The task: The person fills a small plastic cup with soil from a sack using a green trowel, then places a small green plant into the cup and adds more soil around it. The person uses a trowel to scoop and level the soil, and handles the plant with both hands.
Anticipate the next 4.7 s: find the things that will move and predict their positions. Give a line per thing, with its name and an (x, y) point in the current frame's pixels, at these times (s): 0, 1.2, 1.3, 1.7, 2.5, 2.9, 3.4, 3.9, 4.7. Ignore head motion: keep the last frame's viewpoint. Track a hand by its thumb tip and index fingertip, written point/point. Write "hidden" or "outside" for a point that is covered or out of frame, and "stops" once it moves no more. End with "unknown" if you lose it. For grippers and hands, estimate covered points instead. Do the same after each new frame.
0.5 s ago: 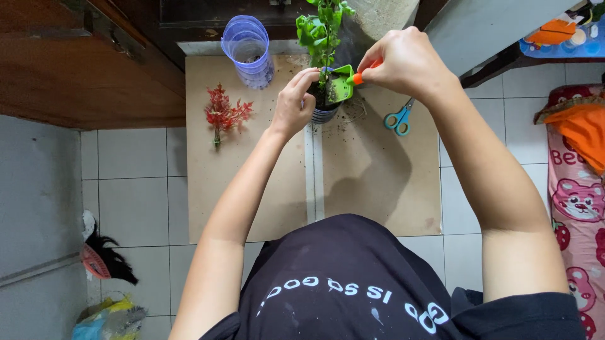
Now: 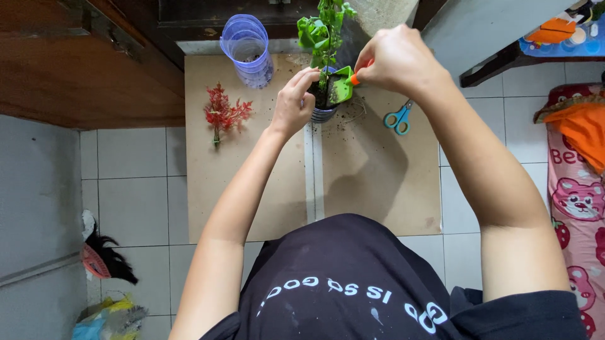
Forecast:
green trowel with orange handle: (348, 81) (346, 87) (346, 89) (345, 87) (378, 73) (389, 50) outside outside outside
left hand: (304, 97)/(318, 75) (304, 98)/(319, 75) (305, 98)/(318, 76) (304, 98)/(317, 76) (341, 114)/(313, 68) (338, 105)/(296, 68) (329, 112)/(299, 63) (324, 116)/(307, 60) (328, 109)/(306, 60)
right hand: (367, 76)/(364, 69) (365, 79)/(363, 75) (365, 83)/(363, 78) (364, 81)/(360, 76) (401, 74)/(397, 64) (419, 61)/(413, 45) outside outside outside

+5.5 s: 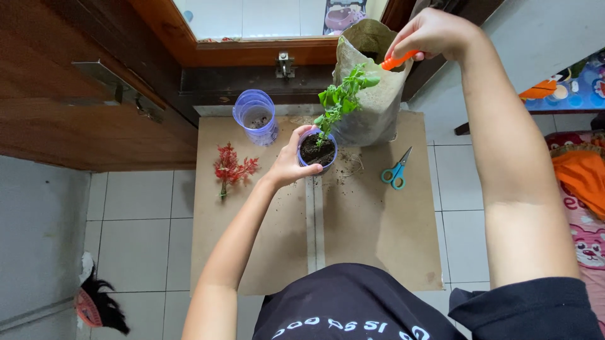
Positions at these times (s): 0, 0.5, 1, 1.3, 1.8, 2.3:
green trowel with orange handle: (384, 66) (389, 54) (423, 39) (434, 69) (403, 128) (381, 143)
left hand: (321, 171)/(309, 127) (320, 172)/(308, 131) (318, 167)/(307, 131) (318, 164)/(302, 127) (334, 157)/(293, 127) (321, 161)/(295, 123)
right hand: (398, 55)/(393, 57) (417, 48)/(409, 44) (452, 39)/(446, 33) (462, 72)/(454, 64) (426, 131)/(419, 122) (403, 144)/(396, 139)

